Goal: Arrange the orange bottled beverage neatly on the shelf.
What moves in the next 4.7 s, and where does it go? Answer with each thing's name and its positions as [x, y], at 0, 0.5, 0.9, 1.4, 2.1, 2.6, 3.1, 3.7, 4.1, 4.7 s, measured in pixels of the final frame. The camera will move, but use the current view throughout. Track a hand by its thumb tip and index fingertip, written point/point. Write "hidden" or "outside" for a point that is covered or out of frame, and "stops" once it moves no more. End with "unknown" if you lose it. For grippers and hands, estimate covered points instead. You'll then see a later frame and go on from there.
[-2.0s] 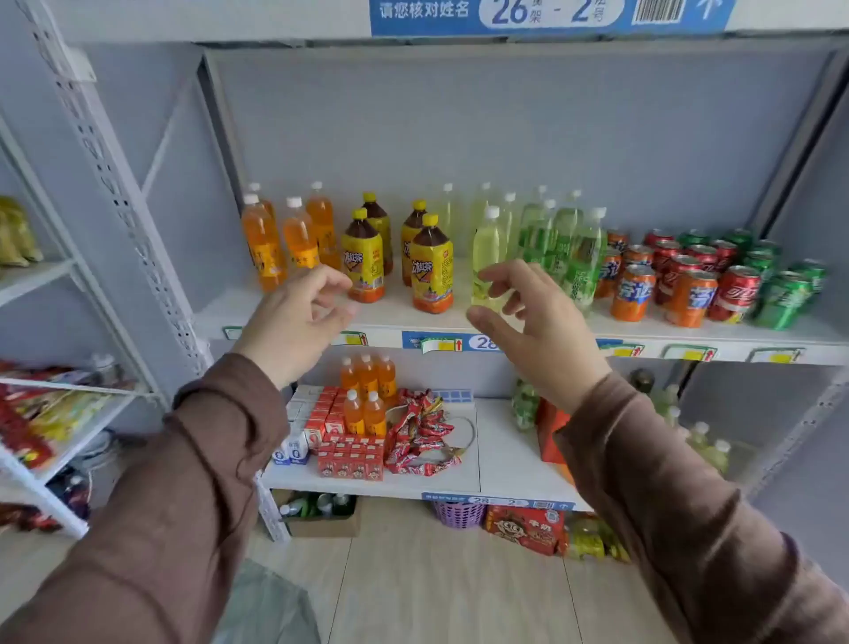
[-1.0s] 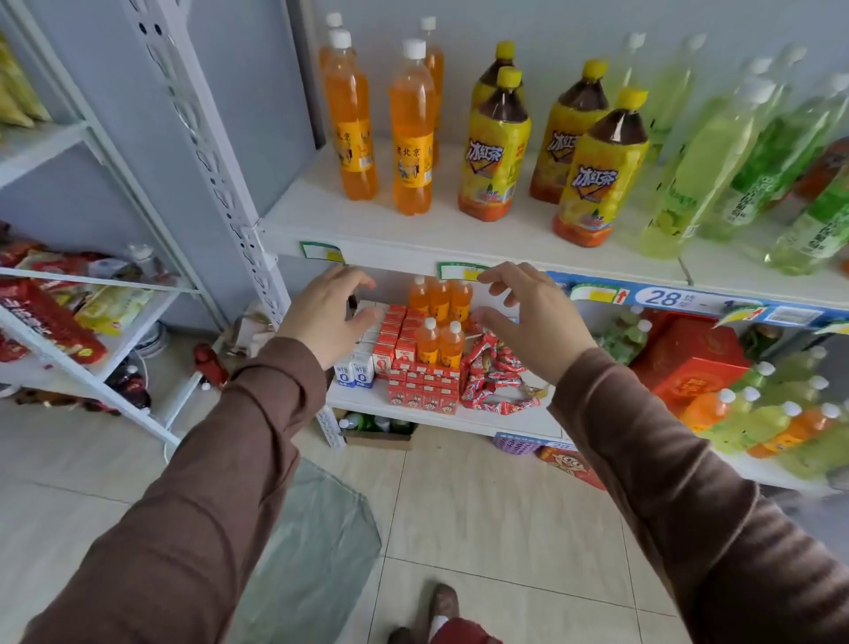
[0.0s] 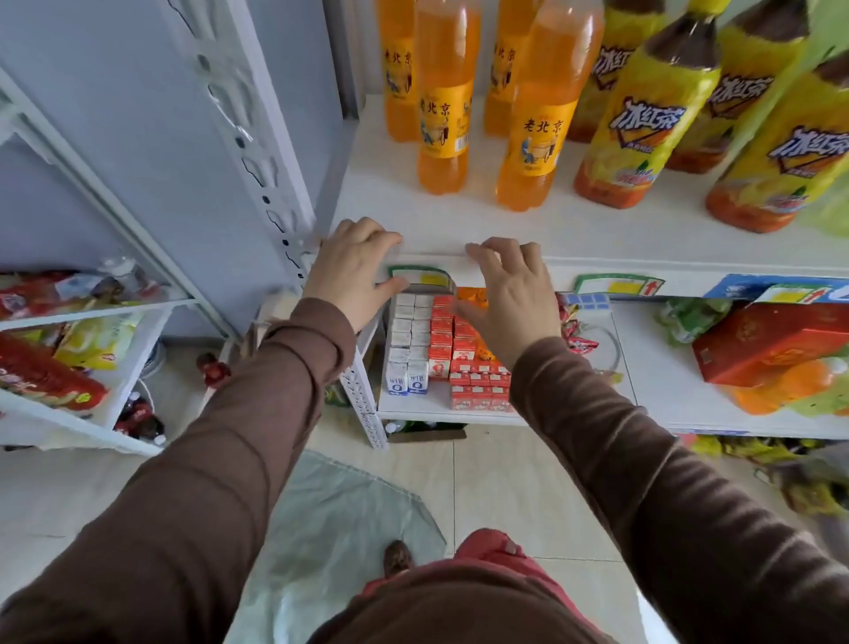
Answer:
orange soda bottle with white cap: [446, 86] [446, 86] [446, 86] [446, 86] [433, 96] [418, 119] [409, 131] [410, 133] [397, 160] [397, 160]
orange soda bottle with white cap: [547, 104] [547, 104] [547, 104] [547, 104] [537, 93] [520, 107] [488, 124] [480, 121] [474, 134] [474, 134]
orange soda bottle with white cap: [398, 66] [398, 66] [398, 66] [398, 66] [398, 66] [398, 66] [398, 66] [398, 66] [398, 66] outside
orange soda bottle with white cap: [508, 64] [508, 64] [508, 64] [508, 64] [508, 64] [508, 64] [508, 64] [508, 64] [508, 64] [520, 30]
left hand: [401, 281]/[393, 244] [407, 266]/[398, 242] [406, 268]/[400, 244] [435, 119]/[400, 63] [471, 31]/outside [458, 30]/outside [438, 83]/[409, 7] outside outside outside
right hand: [454, 301]/[474, 247] [463, 278]/[477, 253] [464, 279]/[475, 256] [523, 181]/[585, 134] [508, 138]/[533, 116] [495, 147]/[516, 115] [463, 173]/[493, 121] [492, 109]/[500, 94] [533, 12]/outside [501, 2]/outside

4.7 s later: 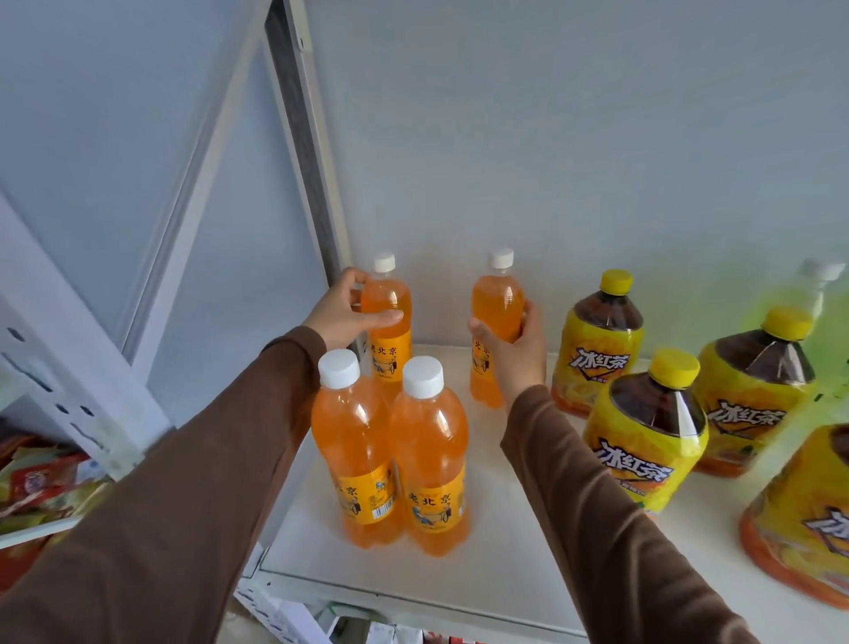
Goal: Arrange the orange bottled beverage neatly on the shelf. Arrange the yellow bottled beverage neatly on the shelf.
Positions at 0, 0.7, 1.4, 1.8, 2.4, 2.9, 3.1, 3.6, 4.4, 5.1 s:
orange soda bottle with white cap: [496, 328] [462, 317] [441, 324] [439, 324] [439, 315] [440, 328] stops
left hand: [405, 314]/[379, 285] [394, 272]/[384, 265] [397, 306]/[390, 279] [396, 307]/[388, 282] [397, 323]/[379, 279] [375, 294]/[367, 245] [392, 290]/[394, 242] [602, 415]/[588, 350] outside/[577, 607] outside/[570, 602]
right hand: [471, 318]/[506, 298] [455, 302]/[465, 293] [428, 326]/[447, 296] [424, 330]/[443, 301] [437, 335]/[471, 299] [461, 332]/[479, 295] [487, 319]/[497, 277] [731, 456]/[724, 372] outside/[690, 628] outside/[690, 628]

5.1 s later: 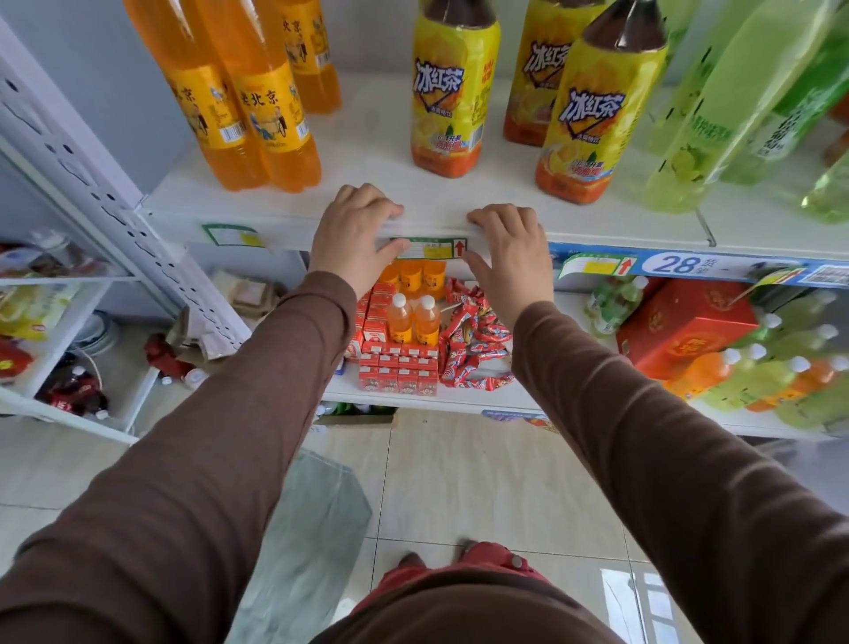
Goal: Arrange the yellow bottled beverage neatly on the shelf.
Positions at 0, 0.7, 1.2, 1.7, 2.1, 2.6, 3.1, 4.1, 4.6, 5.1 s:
yellow iced tea bottle: [451, 82] [451, 82] [455, 73] [431, 90] [421, 77] [414, 85] [405, 109] stops
yellow iced tea bottle: [600, 104] [600, 104] [573, 96] [541, 84] [505, 96] [499, 103] [500, 109] stops
yellow iced tea bottle: outside outside outside outside outside outside outside [458, 4] outside outside
yellow iced tea bottle: [547, 66] [547, 66] [547, 66] [547, 66] [547, 66] [547, 66] [547, 66] [555, 54] [525, 25] [501, 29]
left hand: [405, 242]/[394, 213] [447, 90]/[408, 30] [476, 60]/[452, 9] [463, 1]/[447, 27] [444, 35]/[424, 5] [438, 71]/[416, 17] [356, 67]/[405, 23] [463, 6]/outside outside outside
right hand: [468, 250]/[476, 221] [569, 164]/[640, 115] [551, 133]/[592, 101] [547, 78]/[532, 86] [500, 143]/[521, 94] [488, 158]/[515, 87] [558, 142]/[538, 76] [535, 89]/[567, 40] [519, 23]/[528, 21] [488, 26]/[514, 18]

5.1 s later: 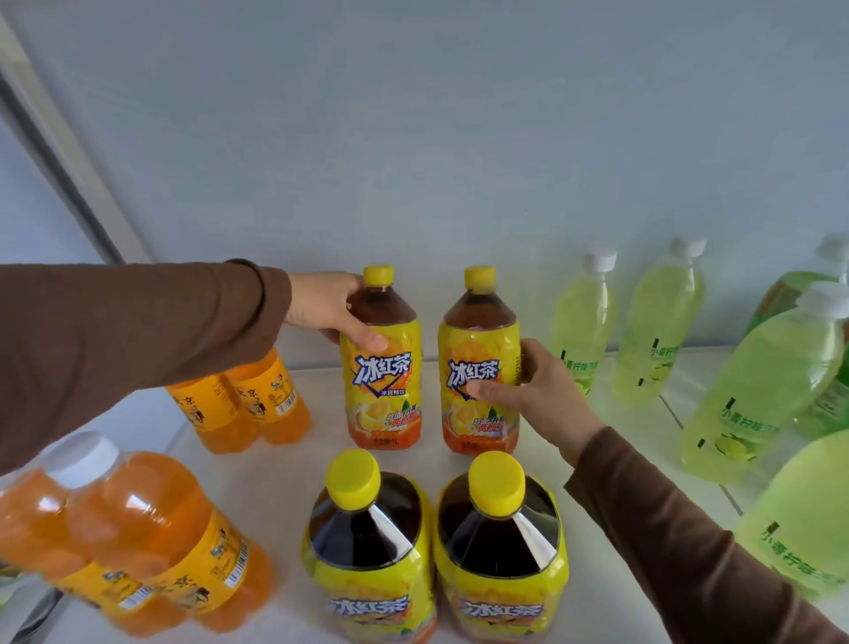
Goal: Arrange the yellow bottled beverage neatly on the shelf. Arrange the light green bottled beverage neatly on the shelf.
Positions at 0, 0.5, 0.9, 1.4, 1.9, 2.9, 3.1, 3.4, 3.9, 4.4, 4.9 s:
yellow iced tea bottle: [479, 363] [462, 364] stops
light green lime soda bottle: [803, 518] [803, 518] [803, 518] [803, 518] [803, 518] [803, 518] [803, 518] [803, 518] [803, 518] [803, 518] outside
left hand: [390, 352]/[399, 319] [384, 376]/[406, 337] [392, 386]/[402, 338] [372, 357]/[366, 308] [619, 458]/[597, 349] outside outside outside outside/[652, 643] outside/[759, 504] [828, 495]/[749, 471]
right hand: [465, 390]/[492, 355] [452, 401]/[481, 357] [448, 404]/[477, 353] [508, 386]/[535, 318] [802, 492]/[782, 375] outside outside outside outside outside outside/[821, 512]

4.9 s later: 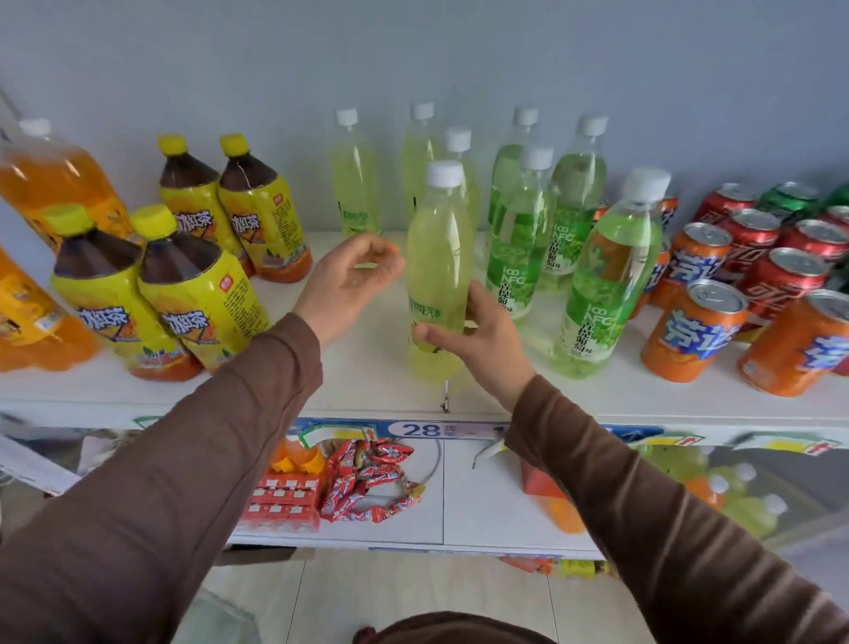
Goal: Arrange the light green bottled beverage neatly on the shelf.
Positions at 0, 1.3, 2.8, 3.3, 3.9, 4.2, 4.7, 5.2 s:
light green lime soda bottle: [439, 272] [424, 275] [389, 289] stops
light green lime soda bottle: [460, 193] [353, 247] [323, 288] stops
light green lime soda bottle: [421, 153] [421, 153] [421, 153] [421, 153] [416, 180] [414, 183] [405, 184] [395, 191]
left hand: [402, 263]/[396, 266] [370, 213]/[354, 182] [276, 301]/[319, 223] [312, 195]/[324, 147] [360, 177]/[356, 140] [365, 152]/[363, 140] [363, 140]/[363, 131] [359, 170]/[355, 140]
right hand: [416, 328]/[439, 296] [414, 307]/[427, 285] [428, 335]/[410, 280] [427, 218]/[444, 183] [398, 175]/[431, 152] [395, 153]/[430, 152] [380, 145]/[415, 151] [370, 183]/[409, 166]

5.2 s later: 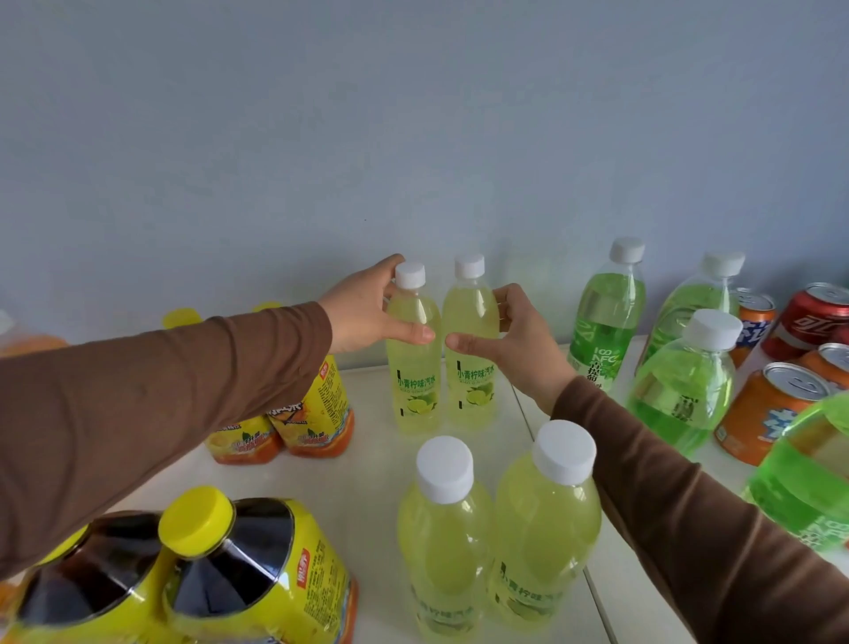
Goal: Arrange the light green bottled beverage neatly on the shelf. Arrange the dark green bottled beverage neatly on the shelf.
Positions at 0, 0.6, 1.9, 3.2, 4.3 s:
light green lime soda bottle: [414, 352] [416, 350] [416, 325] stops
left hand: [446, 340]/[411, 284] [435, 353]/[418, 285] [494, 365]/[481, 274] outside/[651, 620] outside/[655, 615]
right hand: [445, 341]/[481, 309] [444, 366]/[485, 312] [631, 381]/[622, 304] outside/[734, 625] outside/[734, 624]

